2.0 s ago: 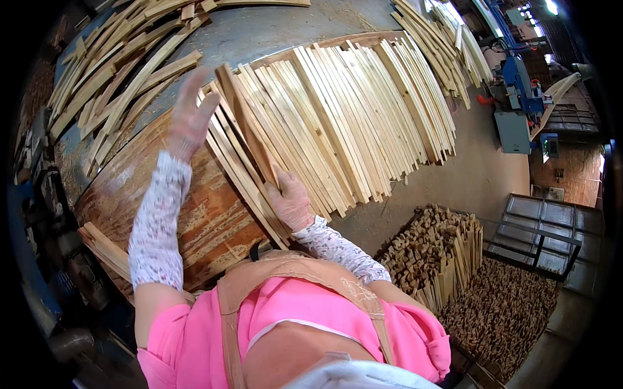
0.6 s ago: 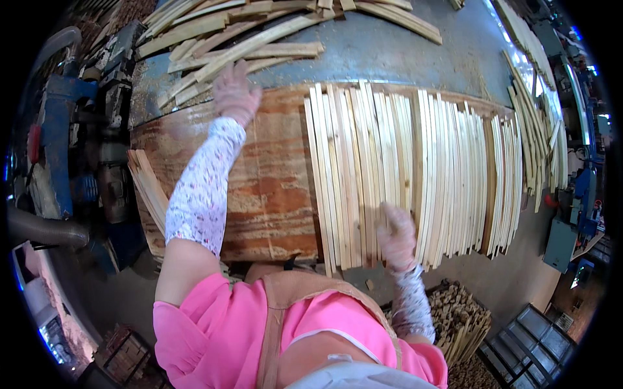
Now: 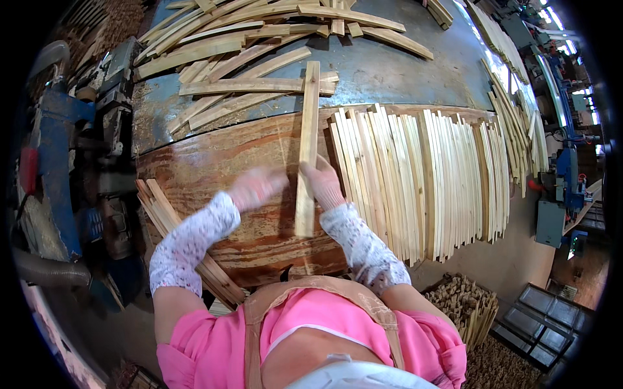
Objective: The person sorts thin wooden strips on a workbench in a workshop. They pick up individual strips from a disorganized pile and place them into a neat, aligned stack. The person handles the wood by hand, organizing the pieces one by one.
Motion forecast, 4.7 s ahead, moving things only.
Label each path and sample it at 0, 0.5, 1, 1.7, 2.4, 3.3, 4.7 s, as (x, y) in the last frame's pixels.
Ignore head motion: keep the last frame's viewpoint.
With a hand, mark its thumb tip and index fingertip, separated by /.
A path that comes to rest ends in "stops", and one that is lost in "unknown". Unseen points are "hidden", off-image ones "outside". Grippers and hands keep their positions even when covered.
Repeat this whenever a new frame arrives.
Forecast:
wooden strip: (309, 146) (330, 165) hidden hidden hidden hidden hidden
wooden strip: (258, 86) (268, 91) (330, 165) hidden hidden hidden hidden
wooden strip: (255, 98) (255, 98) (266, 96) (314, 157) hidden hidden hidden
wooden strip: (241, 78) (241, 78) (241, 78) (241, 78) (307, 159) hidden hidden
wooden strip: (248, 54) (248, 54) (248, 54) (248, 54) (248, 54) (254, 155) (308, 166)
left hand: (284, 185)/(283, 171) (232, 105)/(228, 94) (231, 117)/(222, 101) (212, 116)/(202, 102) (246, 110)/(239, 92) (258, 237)/(272, 225) (209, 88)/(191, 67)
right hand: (304, 165)/(305, 158) (345, 215)/(359, 199) (320, 206)/(335, 186) (313, 197)/(324, 184) (297, 179)/(303, 167) (250, 171)/(259, 166) (322, 215)/(337, 199)

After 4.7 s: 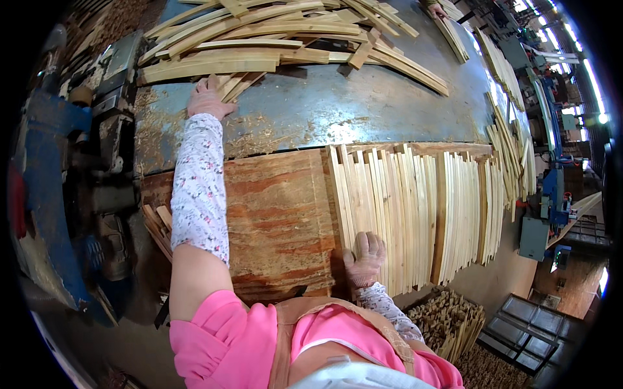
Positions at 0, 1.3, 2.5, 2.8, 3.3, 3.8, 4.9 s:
wooden strip: (245, 81) (326, 216) hidden hidden hidden hidden hidden
wooden strip: (232, 82) (290, 231) (477, 199) (478, 202) (482, 200) hidden hidden
wooden strip: hidden (281, 137) (290, 186) (329, 253) hidden hidden hidden
wooden strip: hidden (358, 93) (358, 93) (358, 93) (370, 89) (416, 172) (478, 190)
wooden strip: (365, 48) (365, 48) (365, 48) (365, 48) (365, 48) (365, 48) (382, 48)
left hand: (231, 102)/(211, 75) (291, 269)/(292, 263) (279, 250)/(268, 248) (320, 281)/(310, 274) (329, 116)/(317, 106) (333, 231)/(330, 212) (375, 81)/(366, 65)
right hand: (346, 249)/(362, 234) (327, 247)/(341, 228) (475, 223)/(483, 215) (475, 218)/(487, 209) (474, 226)/(484, 218) (441, 195)/(448, 180) (480, 199)/(488, 190)

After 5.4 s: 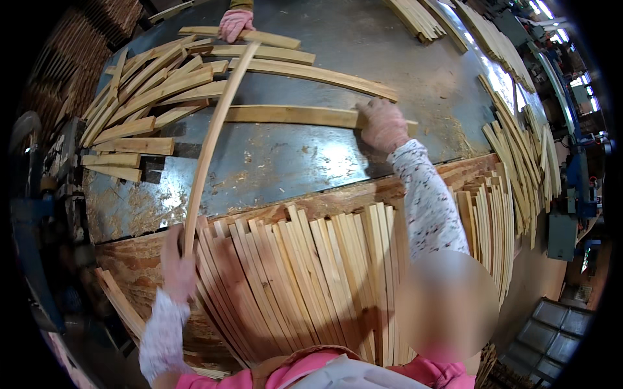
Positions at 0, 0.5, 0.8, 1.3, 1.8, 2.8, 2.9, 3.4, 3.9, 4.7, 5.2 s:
wooden strip: (211, 141) (189, 284) (191, 293) (219, 315) (190, 324) hidden hidden hidden hidden hidden hidden
wooden strip: (313, 116) (290, 89) (324, 159) (275, 340) (152, 375) (147, 332) (143, 332) (151, 386) hidden hidden hidden
wooden strip: (316, 75) (294, 73) (340, 129) (288, 294) (143, 336) (184, 357) (178, 351) (146, 340) (141, 322) (443, 318) (465, 269)
small bundle of wooden strips: (119, 306) (119, 306) (119, 306) (119, 306) (119, 306) (142, 318) (143, 321) (156, 388) (186, 368) hidden hidden
left hand: (190, 245)/(181, 225) (219, 355)/(210, 342) (218, 348)/(215, 333) (243, 350)/(234, 336) (186, 336)/(184, 321) (157, 322)/(134, 316) (157, 323)/(132, 316) (168, 388)/outside (195, 368)/(189, 372) (174, 371)/(171, 376) (179, 353)/(160, 349)
right hand: (370, 127)/(362, 107) (374, 118)/(372, 90) (413, 178)/(415, 146) (341, 316)/(351, 284) (217, 354)/(214, 336) (247, 362)/(250, 346) (243, 360)/(246, 344) (216, 357)/(217, 348) (200, 355)/(206, 345) (421, 325)/(429, 306) (460, 287)/(474, 274)

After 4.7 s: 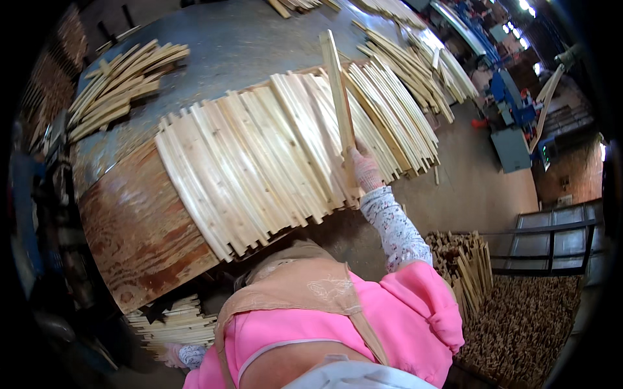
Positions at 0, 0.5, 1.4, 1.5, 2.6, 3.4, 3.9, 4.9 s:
wooden strip: (341, 107) (371, 118) (363, 115) (363, 115) hidden hidden hidden hidden
wide batch of wooden strips: (234, 170) (234, 170) (214, 186) (211, 185) (204, 201) (197, 206) (190, 198) (191, 202)
wooden strip: hidden hidden hidden hidden hidden hidden (197, 162) (184, 190)
left hand: (165, 342)/(164, 353) (156, 276)/(138, 281) (187, 204)/(174, 197) (178, 200)/(170, 195) (175, 190)/(154, 185) (181, 122)/(175, 126) (154, 140)/(154, 138) (135, 104)/(126, 100)
right hand: (346, 148)/(348, 139) (387, 148)/(393, 134) (282, 231)/(292, 238) (265, 244)/(276, 248) (221, 170)/(243, 153) (222, 169)/(231, 146) (189, 138)/(195, 145) (165, 163)/(162, 178)

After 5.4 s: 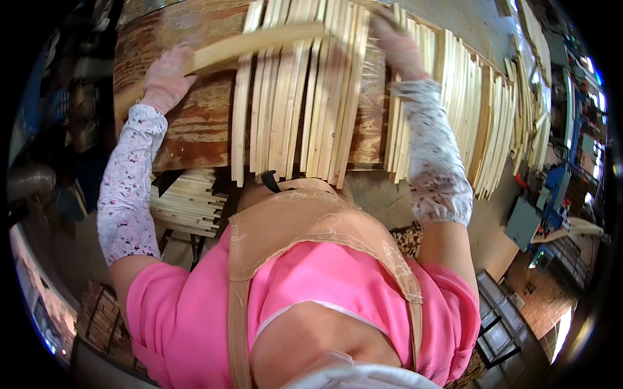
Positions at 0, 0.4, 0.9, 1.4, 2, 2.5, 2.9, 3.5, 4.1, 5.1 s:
wide batch of wooden strips: (300, 92) (298, 97) (308, 88) (360, 15) (312, 77) (316, 85) (319, 79) (313, 88) (312, 77) (312, 77)
wooden strip: (214, 55) (169, 74) (187, 98) stops
wooden strip: hidden hidden hidden hidden hidden hidden (365, 87) (391, 104) (422, 79) (464, 87)
left hand: (196, 72)/(189, 51) (199, 87)/(174, 74) (274, 80)/(264, 72) outside (257, 51)/(263, 43) (360, 13)/outside (389, 15)/(381, 16) (340, 6)/outside outside (409, 140)/(416, 104)
right hand: (364, 24)/(369, 14) (355, 63)/(369, 58) (344, 68)/(368, 63) (418, 18)/(437, 9) (360, 113)/(361, 95) (356, 107)/(366, 94) (347, 94)/(376, 72) (379, 116)/(369, 115) (444, 66)/(416, 57) (470, 115)/(480, 100)

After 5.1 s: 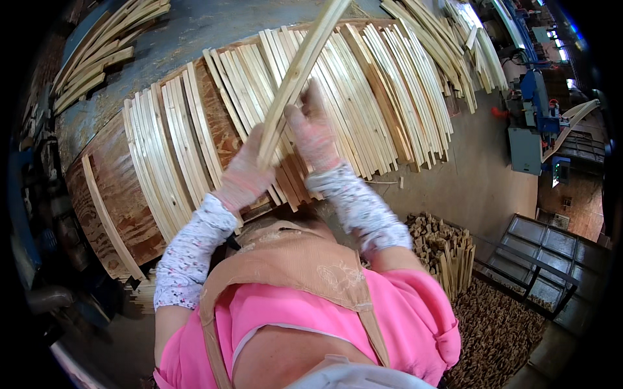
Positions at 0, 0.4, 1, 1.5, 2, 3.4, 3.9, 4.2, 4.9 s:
wooden strip: (300, 73) (344, 127) (377, 92) (380, 82) (375, 83) hidden hidden hidden hidden
wooden strip: hidden hidden hidden hidden hidden (306, 107) (314, 107) (306, 103) (246, 106)
wooden strip: hidden hidden hidden hidden hidden (312, 105) (322, 105) (328, 101) (353, 73)
left hand: (270, 166)/(260, 128) (268, 130)/(271, 92) (259, 139)/(237, 134) (264, 136)/(236, 133) (259, 138)/(240, 134) (314, 109)/(301, 79) (321, 116)/(302, 89) (315, 107)/(298, 83) (257, 122)/(238, 101)
right hand: (288, 105)/(308, 75) (362, 144)/(360, 118) (381, 107)/(394, 86) (385, 106)/(395, 84) (379, 108)/(386, 88) (308, 73)/(300, 73) (329, 69)/(312, 73) (338, 64)/(317, 65) (368, 101)/(376, 87)

